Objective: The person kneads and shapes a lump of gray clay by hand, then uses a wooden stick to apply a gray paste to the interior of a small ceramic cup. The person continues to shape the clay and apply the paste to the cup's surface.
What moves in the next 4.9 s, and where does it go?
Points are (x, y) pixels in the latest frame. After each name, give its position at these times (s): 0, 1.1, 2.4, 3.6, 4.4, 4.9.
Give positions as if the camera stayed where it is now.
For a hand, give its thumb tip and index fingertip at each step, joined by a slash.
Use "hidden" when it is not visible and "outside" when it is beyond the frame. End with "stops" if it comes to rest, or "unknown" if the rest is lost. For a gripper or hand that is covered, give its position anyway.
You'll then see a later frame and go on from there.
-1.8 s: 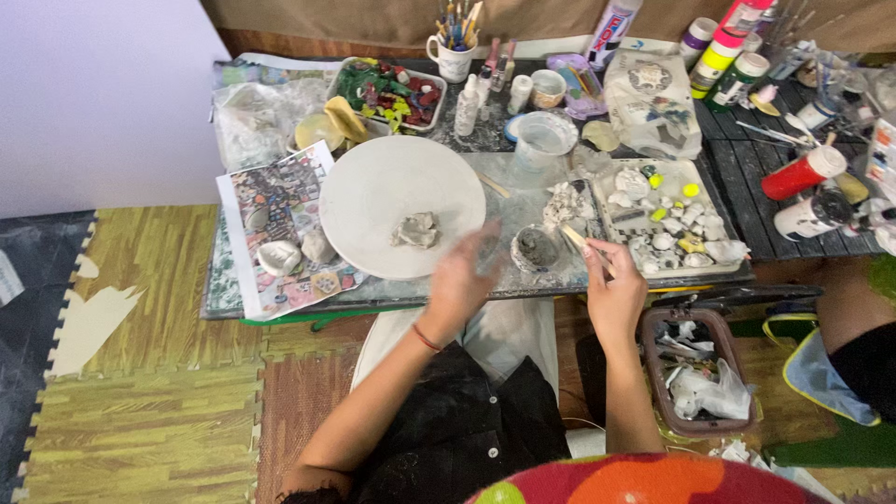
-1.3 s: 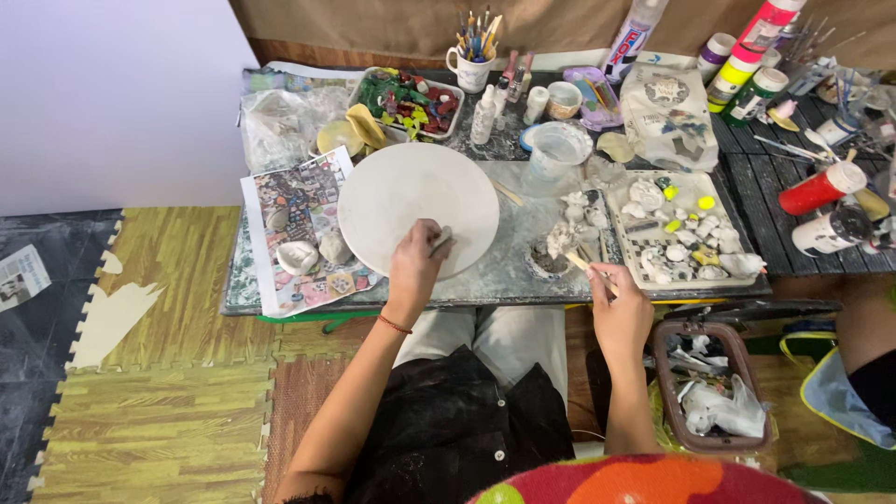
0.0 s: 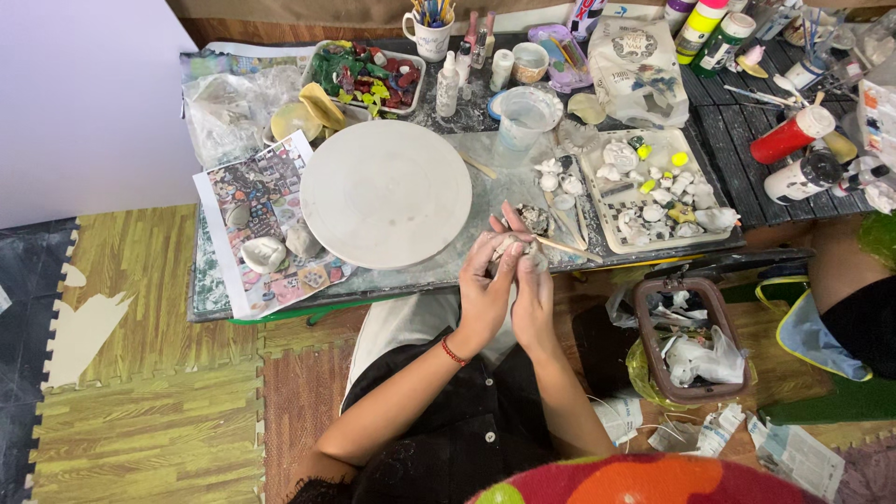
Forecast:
lump of gray clay: (510, 248) (529, 264) (499, 251) (487, 243) stops
left hand: (519, 249)/(528, 240) (517, 268)/(516, 265) (497, 237)/(502, 227) (472, 246)/(483, 239) stops
right hand: (532, 254)/(512, 215) (514, 282)/(525, 277) (569, 261)/(542, 274) (557, 243)/(554, 245) (589, 226)/(566, 234) (598, 225)/(573, 230)

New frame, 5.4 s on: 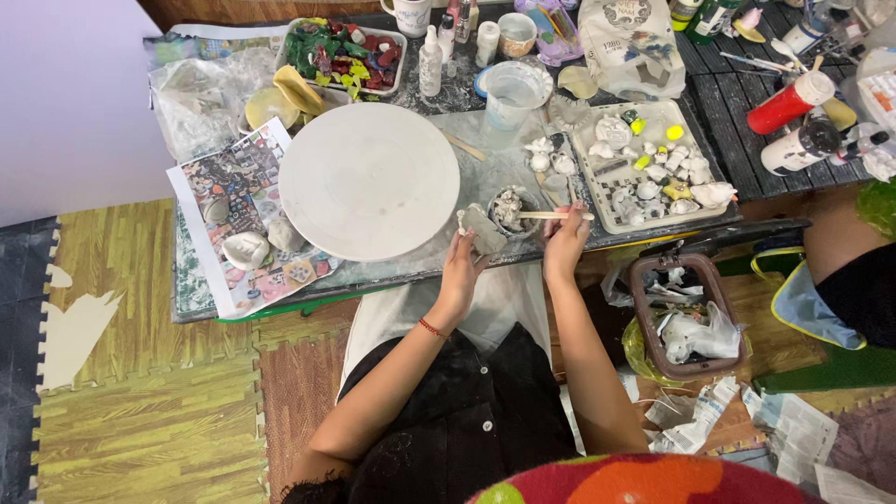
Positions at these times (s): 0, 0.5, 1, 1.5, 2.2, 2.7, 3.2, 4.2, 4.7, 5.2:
lump of gray clay: (480, 228) (483, 232) (500, 237) (502, 244) (513, 256) (518, 266) (523, 269) (520, 272) (497, 258) (477, 254)
wooden sculpting stick: (554, 216) (568, 215) (547, 253) (553, 273) (594, 278) (596, 288) (589, 294) (588, 306) (576, 338) (554, 216)
left hand: (468, 233)/(473, 223) (453, 229)/(479, 224) (474, 228)/(491, 228) (471, 235)/(503, 230) (498, 257)/(512, 239) (512, 272)/(521, 247) (518, 269)/(529, 249) (501, 264)/(524, 244) (481, 247)/(500, 237) (473, 249)/(480, 236)
right hand: (581, 201)/(560, 211) (602, 202)/(580, 212) (553, 245)/(551, 247) (556, 288)/(557, 274) (627, 282)/(607, 274) (628, 291)/(607, 285) (607, 303)/(601, 293) (600, 309)/(603, 301) (597, 341)/(610, 331) (569, 209)/(565, 216)

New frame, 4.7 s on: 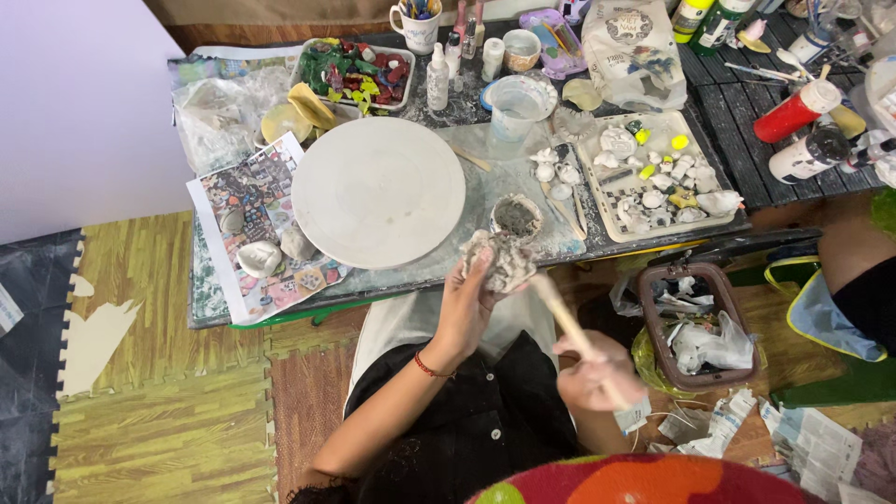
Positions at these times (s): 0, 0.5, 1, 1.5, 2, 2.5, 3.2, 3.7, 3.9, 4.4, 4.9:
lump of gray clay: (500, 262) (480, 258) (508, 266) (518, 268) (519, 276) (512, 296) (531, 269) (426, 260) (410, 266) (415, 260) (405, 275)
wooden sculpting stick: (578, 340) (556, 221) (550, 225) stops
left hand: (484, 252)/(503, 242) (476, 254)/(483, 240) (499, 264)/(507, 249) (494, 282)/(500, 234) (498, 276)/(501, 228) (470, 320)/(512, 231) (521, 333)/(498, 230) (419, 286)/(403, 224) (395, 280)/(390, 233) (405, 265)/(391, 224) (414, 288)/(423, 260)
right hand: (599, 343)/(611, 333) (571, 214)/(568, 221) (567, 264)/(562, 249) (536, 296)/(549, 255) (555, 298)/(548, 258) (518, 339)/(515, 261) (517, 294)/(524, 260) (429, 293)/(423, 251) (406, 298)/(403, 258) (412, 281)/(403, 261) (421, 315)/(396, 276)

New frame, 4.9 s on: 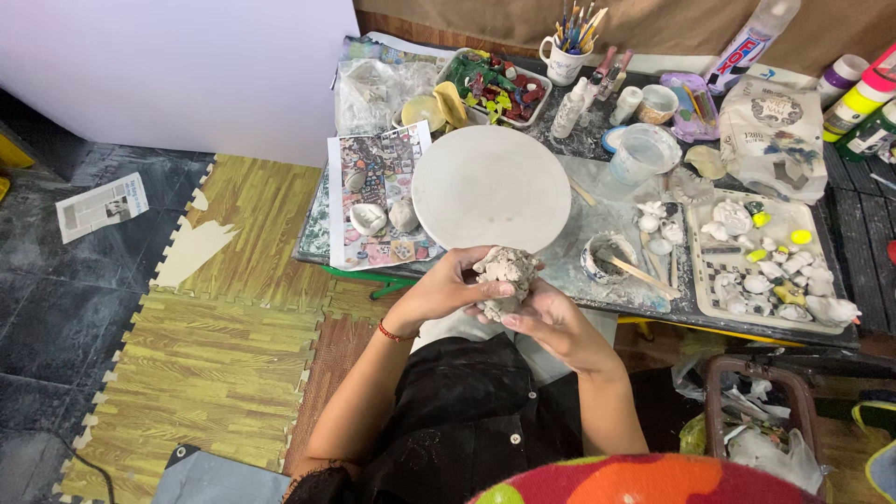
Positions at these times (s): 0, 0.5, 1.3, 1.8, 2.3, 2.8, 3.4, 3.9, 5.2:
lump of gray clay: (504, 276) (515, 277) (537, 296) (537, 293) (527, 280) (537, 276) (555, 287) (553, 293) (545, 282)
left hand: (510, 291)/(521, 270) (511, 270)/(529, 262) (547, 330)/(542, 269) (537, 308)/(541, 286) (526, 287)/(528, 273) (519, 300)/(527, 258) (546, 312)/(559, 275) (552, 310)/(552, 291) (531, 292)/(547, 261)
right hand: (511, 316)/(495, 275) (513, 313)/(550, 285) (541, 321)/(547, 284) (538, 311)/(554, 281) (572, 299)/(543, 266) (570, 305)/(540, 271) (562, 307)/(555, 287) (563, 318)/(565, 294) (560, 315)/(540, 296)

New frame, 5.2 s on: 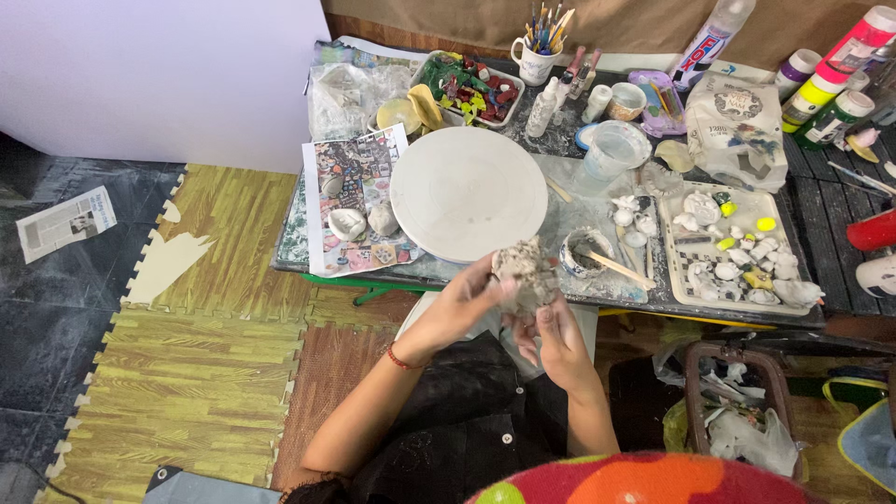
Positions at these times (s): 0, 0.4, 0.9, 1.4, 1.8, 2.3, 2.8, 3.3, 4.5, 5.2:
lump of gray clay: (524, 276) (527, 280) (522, 277) (527, 293) (540, 310) (556, 316) (546, 335) (535, 332) (507, 305) (564, 283)
left hand: (510, 286)/(525, 255) (513, 289)/(523, 241) (497, 276)/(517, 247) (497, 282)/(519, 263) (514, 304)/(530, 286) (534, 365)/(546, 298) (534, 359)/(532, 305) (508, 350)/(512, 311) (488, 237)/(484, 287) (459, 240)/(515, 201)
right hand: (540, 307)/(520, 290) (567, 316)/(519, 291) (558, 308)/(513, 292) (527, 312)/(565, 269) (531, 323)/(531, 280) (552, 329)/(538, 281) (543, 374)/(561, 292) (551, 338)/(560, 314) (571, 310)/(567, 270) (638, 243)/(581, 278)

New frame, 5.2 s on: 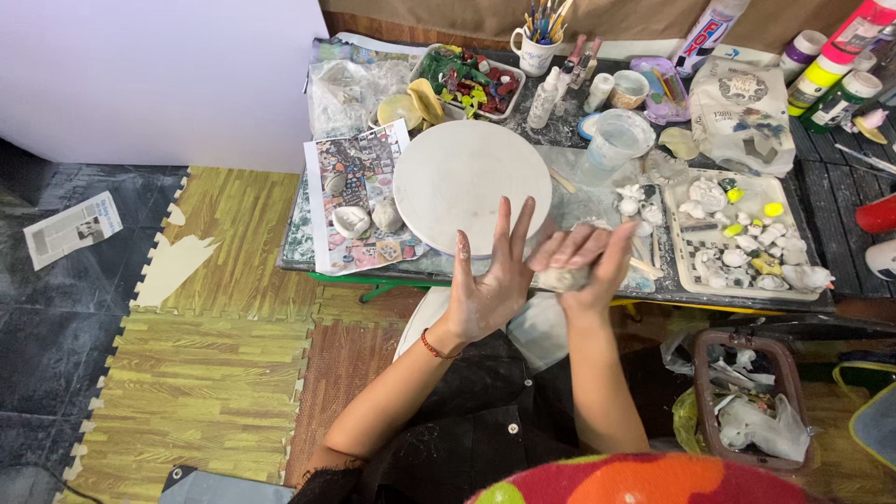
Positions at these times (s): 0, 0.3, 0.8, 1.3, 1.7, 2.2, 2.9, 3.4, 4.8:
lump of gray clay: (563, 276) (571, 286) (536, 288) (550, 314) (533, 312) (518, 295) (575, 268) (585, 265) (541, 281)
left hand: (455, 236)/(511, 195) (481, 234)/(520, 196) (524, 228)/(565, 263) (530, 280)/(568, 296) (515, 255)/(539, 303) (480, 231)/(530, 247) (467, 238)/(493, 215) (489, 261)/(507, 226) (535, 272)/(533, 259)
right hand: (637, 234)/(581, 270) (676, 232)/(612, 276) (572, 322)/(545, 299) (602, 354)/(591, 278) (561, 340)/(568, 279) (481, 320)/(534, 269) (615, 240)/(575, 234) (647, 267)/(591, 253) (572, 269)/(570, 274)

